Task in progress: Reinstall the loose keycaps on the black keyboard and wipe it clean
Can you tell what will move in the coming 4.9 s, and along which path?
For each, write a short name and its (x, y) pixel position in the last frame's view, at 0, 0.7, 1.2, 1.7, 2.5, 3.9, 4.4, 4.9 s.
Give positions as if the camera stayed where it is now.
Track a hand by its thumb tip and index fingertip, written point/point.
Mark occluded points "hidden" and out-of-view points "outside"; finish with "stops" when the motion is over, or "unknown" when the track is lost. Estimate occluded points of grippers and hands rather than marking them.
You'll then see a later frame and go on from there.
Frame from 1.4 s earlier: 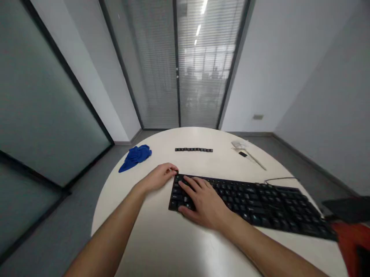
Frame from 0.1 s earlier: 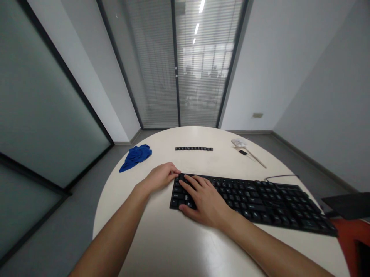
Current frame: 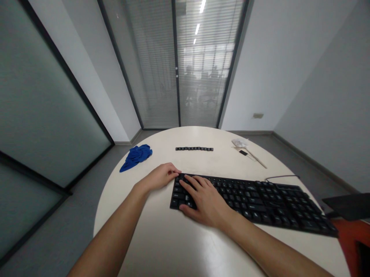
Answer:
black keycap: (177, 149) (177, 149) (177, 149) (174, 151) (188, 172) (186, 175) (187, 176) hidden
left hand: (179, 174)/(181, 175) (174, 162)/(174, 155) (176, 152)/(176, 145) (175, 153)/(175, 153) (186, 172)/(188, 170) (186, 176)/(190, 176) (187, 182)/(191, 178) (188, 181)/(190, 177)
right hand: (182, 207)/(180, 182) (181, 206)/(181, 180) (181, 207)/(183, 179) (182, 208)/(183, 179) (194, 190)/(190, 181) (189, 196)/(188, 175) (188, 198)/(187, 178) (197, 213)/(192, 175)

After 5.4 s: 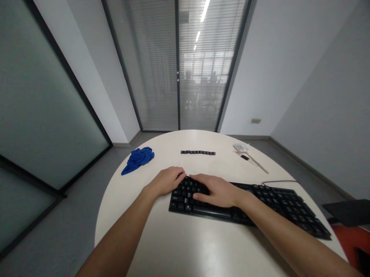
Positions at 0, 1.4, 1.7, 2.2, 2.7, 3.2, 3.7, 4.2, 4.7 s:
black keycap: (182, 152) (184, 154) (184, 157) (192, 175) stops
right hand: (195, 196)/(189, 177) (186, 155)/(180, 150) (186, 157)/(180, 155) (194, 177)/(189, 175) (193, 177)/(189, 175) (191, 178)/(190, 178) (193, 179)/(191, 172) (193, 176)/(191, 179) (195, 179)/(193, 177)

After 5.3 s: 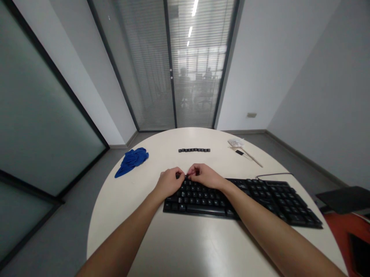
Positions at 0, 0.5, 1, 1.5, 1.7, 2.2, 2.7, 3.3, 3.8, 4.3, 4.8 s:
black keycap: (180, 151) (180, 151) (179, 150) (177, 152) (178, 158) (189, 174) (188, 176) stops
left hand: (183, 174)/(184, 177) (191, 180)/(186, 179) (187, 181)/(181, 180) (187, 183)/(180, 180) (188, 185)/(181, 182) (185, 187)/(181, 181) (185, 187)/(182, 180) (183, 174)/(180, 180) (185, 175)/(180, 179) stops
right hand: (190, 178)/(188, 175) (197, 163)/(197, 163) (182, 151)/(180, 148) (178, 152)/(177, 152) (181, 160)/(178, 157) (189, 175)/(186, 177) (188, 178)/(186, 178) (189, 179)/(184, 178) (188, 174)/(189, 179) (190, 176)/(190, 180) (190, 178)/(190, 179)

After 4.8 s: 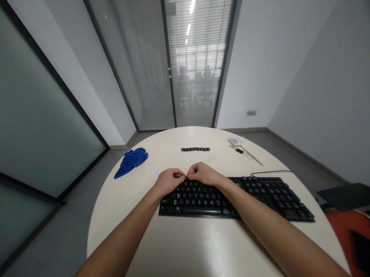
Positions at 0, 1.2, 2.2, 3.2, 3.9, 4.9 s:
black keycap: (183, 149) (183, 149) (186, 159) (190, 175) stops
left hand: (183, 177)/(185, 177) (182, 173)/(179, 174) (182, 173)/(180, 170) stops
right hand: (190, 178)/(190, 179) (186, 153)/(184, 147) (189, 160)/(185, 158) (192, 177)/(187, 177) (192, 179)/(188, 178) (194, 176)/(191, 179)

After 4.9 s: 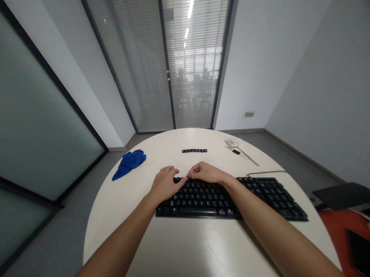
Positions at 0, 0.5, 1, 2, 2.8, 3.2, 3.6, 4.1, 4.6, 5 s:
black keycap: (183, 151) (183, 151) (183, 151) (182, 151) (196, 168) (193, 171) (194, 171) (192, 171) (195, 175) (195, 177)
right hand: (191, 177)/(188, 180) (192, 179)/(189, 180) (191, 178)/(187, 179) (186, 151)/(184, 150) (199, 170)/(196, 169) (196, 171)/(195, 173) (197, 171)/(196, 173) (196, 171)/(194, 173) (199, 175)/(195, 178) (198, 178)/(193, 180)

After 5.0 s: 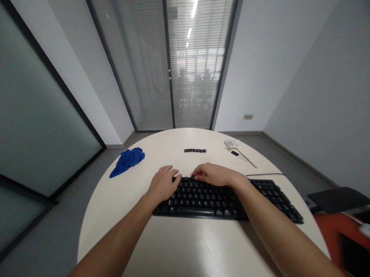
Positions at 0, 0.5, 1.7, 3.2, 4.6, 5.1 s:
black keyboard: (227, 199) (227, 199) (227, 199) (218, 195) stops
black keycap: (186, 150) (186, 150) (186, 150) (184, 150) (190, 174) (190, 175)
left hand: (180, 175)/(178, 173) (181, 175)/(181, 173) (188, 184)/(193, 182) (180, 182)/(183, 178) (179, 182)/(186, 176) (180, 183)/(186, 176)
right hand: (196, 178)/(192, 180) (196, 179)/(195, 180) (198, 178)/(196, 181) (186, 150)/(184, 151) (192, 176)/(189, 177) (192, 178)/(190, 178)

